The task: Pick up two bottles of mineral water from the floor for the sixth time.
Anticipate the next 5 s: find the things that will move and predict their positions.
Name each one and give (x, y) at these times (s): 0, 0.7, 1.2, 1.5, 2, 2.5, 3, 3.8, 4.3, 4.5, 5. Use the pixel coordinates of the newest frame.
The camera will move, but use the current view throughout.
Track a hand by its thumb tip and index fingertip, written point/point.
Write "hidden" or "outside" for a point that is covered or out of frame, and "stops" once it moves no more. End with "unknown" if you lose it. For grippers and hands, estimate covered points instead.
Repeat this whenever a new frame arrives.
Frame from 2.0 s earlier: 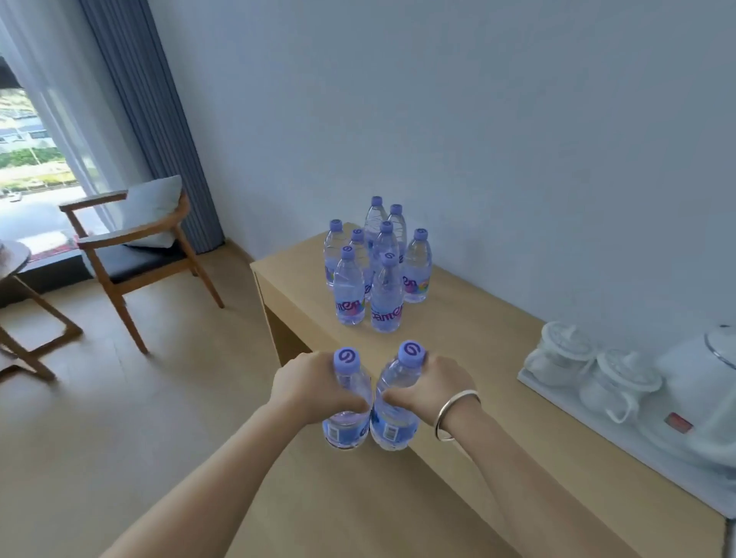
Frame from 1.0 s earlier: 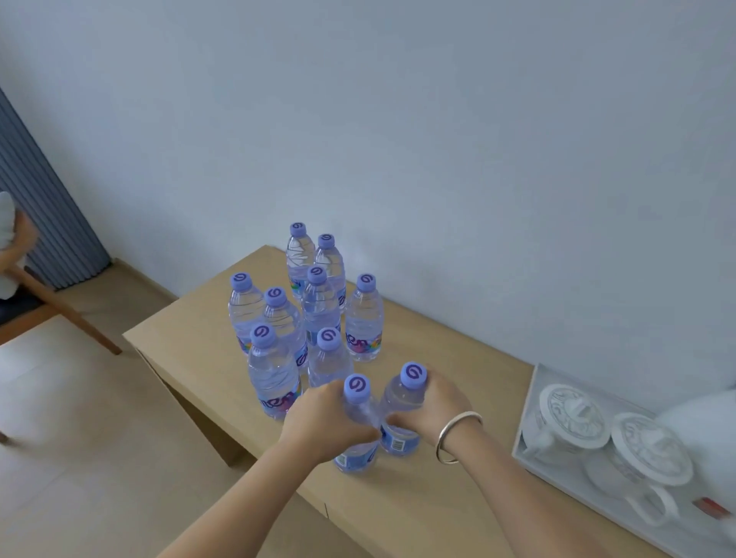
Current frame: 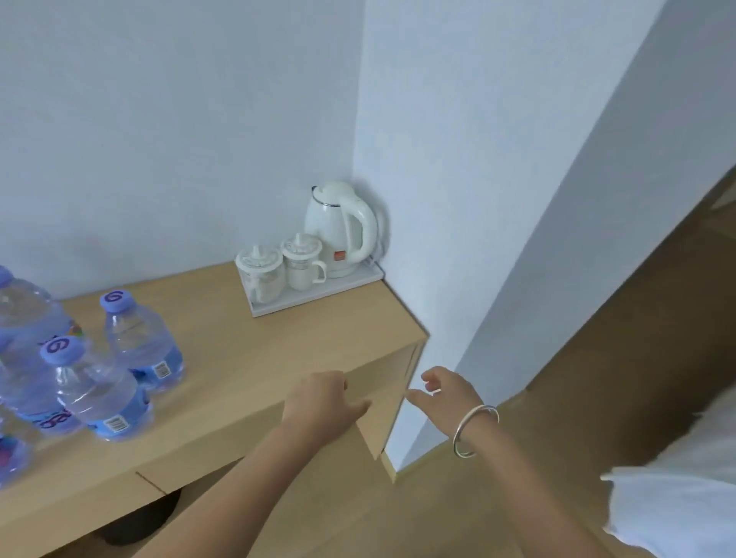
left hand: (367, 392)/(343, 382) (713, 390)/(681, 365) outside outside outside outside outside outside outside outside outside
right hand: (405, 389)/(417, 374) outside outside outside outside outside outside outside outside outside outside

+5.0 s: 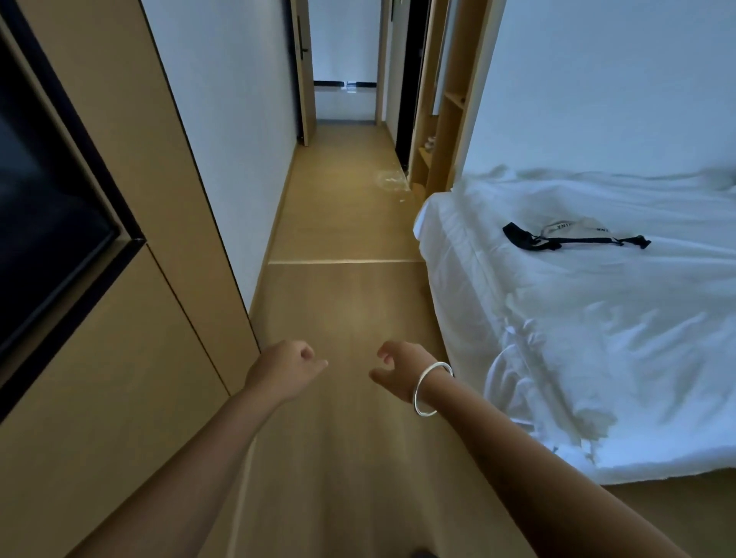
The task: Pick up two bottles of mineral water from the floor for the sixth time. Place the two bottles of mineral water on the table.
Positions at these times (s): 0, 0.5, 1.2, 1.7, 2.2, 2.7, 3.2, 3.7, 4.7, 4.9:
clear water bottle with purple cap: hidden hidden hidden (245, 314) (245, 314) (245, 314) (245, 314) (239, 325) (260, 293) (267, 264)
clear water bottle with purple cap: hidden hidden hidden (248, 316) (248, 316) (248, 316) (248, 316) (248, 328) (252, 293) (256, 266)
left hand: (326, 354)/(314, 357) (335, 242)/(328, 248) (301, 204)/(299, 204) (250, 188)/(245, 193) (226, 209)/(208, 218) (248, 260)/(237, 275) (245, 327)/(235, 345) (241, 340)/(235, 354) (264, 310)/(260, 318) (268, 286)/(266, 296)
right hand: (369, 369)/(377, 356) (358, 246)/(361, 242) (319, 201)/(320, 200) (270, 183)/(271, 186) (244, 194)/(239, 199) (254, 250)/(245, 256) (255, 317)/(247, 322) (258, 335)/(247, 339) (258, 305)/(252, 305) (264, 279)/(253, 280)

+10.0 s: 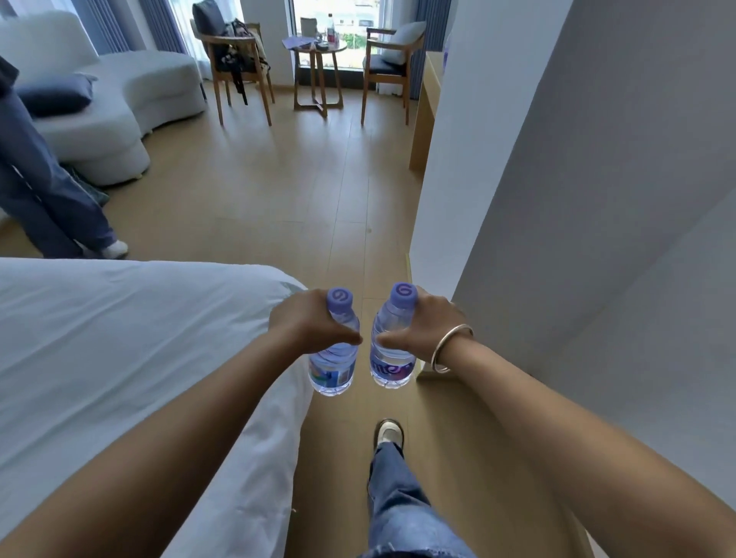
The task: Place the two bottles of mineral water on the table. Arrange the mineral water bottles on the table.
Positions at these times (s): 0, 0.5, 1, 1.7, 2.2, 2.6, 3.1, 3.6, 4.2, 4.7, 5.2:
clear water bottle with purple cap: (335, 344) (357, 197) (357, 145) (360, 85) (389, 64) (410, 52) (443, 44) (455, 50) stops
clear water bottle with purple cap: (394, 337) (395, 197) (382, 138) (378, 80) (403, 60) (424, 48) (451, 40) (460, 43) (460, 50) (452, 29) (452, 29)
left hand: (364, 334)/(342, 319) (375, 191)/(358, 188) (369, 142)/(357, 138) (369, 87)/(361, 81) (396, 64)/(389, 62) (418, 54)/(412, 51) (448, 50)/(445, 43) (460, 55)/(457, 49) (458, 56)/(464, 51) (455, 39)/(459, 37) (443, 19)/(445, 19)
right hand: (373, 330)/(395, 302) (382, 198)/(394, 188) (370, 139)/(384, 137) (374, 85)/(384, 85) (401, 67)/(409, 68) (423, 55)/(433, 58) (453, 53)/(461, 51) (461, 55)/(468, 54) (458, 62)/(469, 65) (465, 33)/(465, 39) (448, 20)/(453, 23)

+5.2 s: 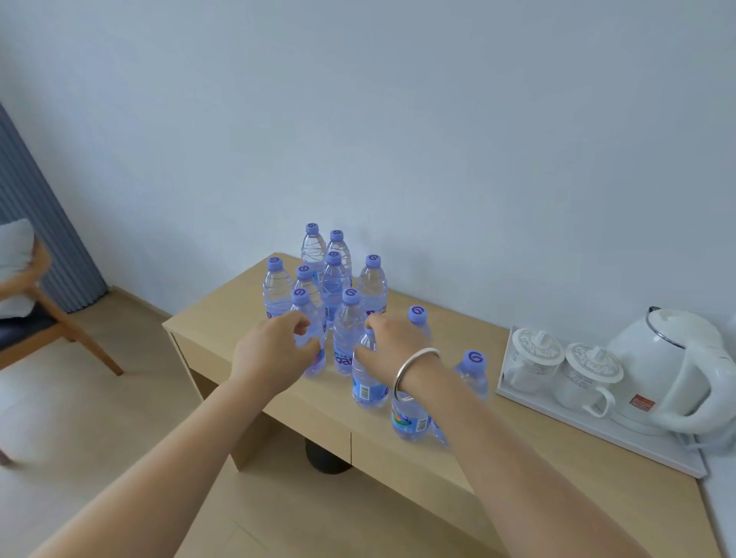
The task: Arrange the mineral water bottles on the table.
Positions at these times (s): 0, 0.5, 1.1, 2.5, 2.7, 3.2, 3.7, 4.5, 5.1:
clear water bottle with purple cap: (313, 249) (313, 249) (313, 249) (297, 248) (282, 248) (259, 248) (260, 246) (245, 208) (257, 225)
left hand: (314, 333)/(306, 323) (256, 299)/(251, 292) (234, 233)/(232, 229) (260, 250)/(267, 250) (266, 245)/(271, 245) (264, 259)/(276, 250) (261, 265)/(277, 249) (239, 252)/(248, 236) (257, 260)/(265, 251)
right hand: (356, 339)/(369, 336) (286, 309)/(299, 304) (268, 245)/(281, 245) (306, 237)/(305, 233) (285, 239)/(293, 233) (261, 238)/(271, 227) (263, 237)/(268, 238) (247, 189)/(266, 183) (253, 214)/(270, 215)

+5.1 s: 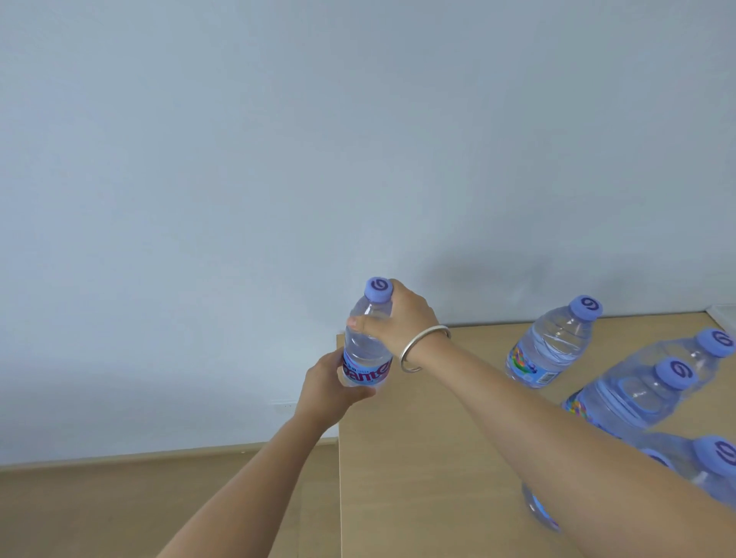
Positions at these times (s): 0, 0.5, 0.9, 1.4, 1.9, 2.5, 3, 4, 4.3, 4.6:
clear water bottle with purple cap: (369, 335) (354, 314) stops
clear water bottle with purple cap: (559, 343) (559, 343) (559, 343) (559, 343) (555, 354) (488, 378) (414, 352) (391, 363) (376, 377) (365, 375)
left hand: (374, 389)/(361, 358) (358, 363)/(352, 340) (356, 359)/(345, 345) (368, 396)/(346, 379) (436, 414)/(420, 372) (450, 445)/(431, 364) (447, 451)/(409, 394) (417, 460)/(393, 405) (394, 442)/(371, 399) (382, 427)/(362, 393)
right hand: (346, 316)/(367, 296) (333, 303)/(354, 287) (330, 301)/(358, 285) (473, 272)/(487, 258) (555, 330)/(568, 319) (501, 367)/(488, 325) (422, 350)/(405, 291) (382, 368)/(380, 335) (369, 389)/(373, 352) (355, 388)/(360, 358)

